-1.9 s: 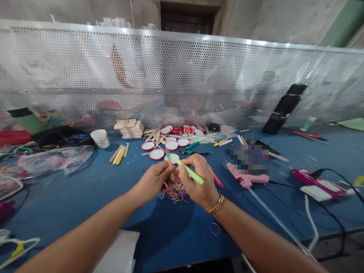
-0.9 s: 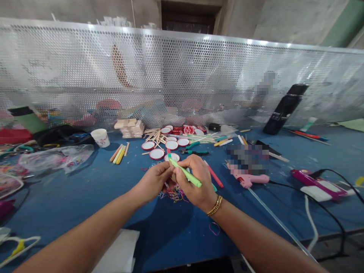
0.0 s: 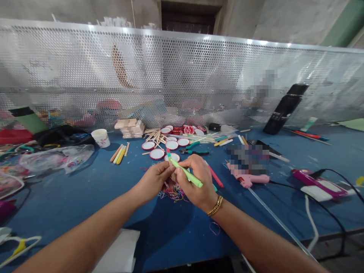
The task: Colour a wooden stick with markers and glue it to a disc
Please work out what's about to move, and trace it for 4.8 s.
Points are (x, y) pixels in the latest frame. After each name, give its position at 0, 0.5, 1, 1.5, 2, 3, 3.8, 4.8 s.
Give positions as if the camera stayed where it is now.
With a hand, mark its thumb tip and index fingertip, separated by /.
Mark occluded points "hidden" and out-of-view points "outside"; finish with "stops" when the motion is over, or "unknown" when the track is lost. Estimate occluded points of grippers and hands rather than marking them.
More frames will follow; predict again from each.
right hand: (180, 168)/(180, 169) (180, 169)/(180, 170) (179, 169)/(179, 171) (180, 169)/(179, 171) (180, 169)/(180, 171) (180, 168)/(181, 170) (180, 168)/(180, 170) (180, 166)/(173, 163)

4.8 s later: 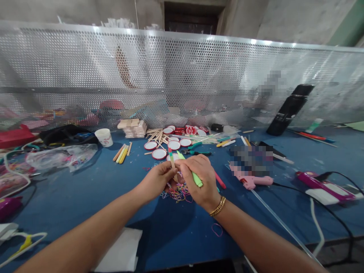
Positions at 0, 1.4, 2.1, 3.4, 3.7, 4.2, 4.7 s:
right hand: (183, 166)/(176, 163) (182, 166)/(178, 162) (185, 168)/(185, 171) (185, 168)/(185, 173) (186, 165)/(186, 170) (184, 167)/(181, 166) (184, 169)/(183, 172)

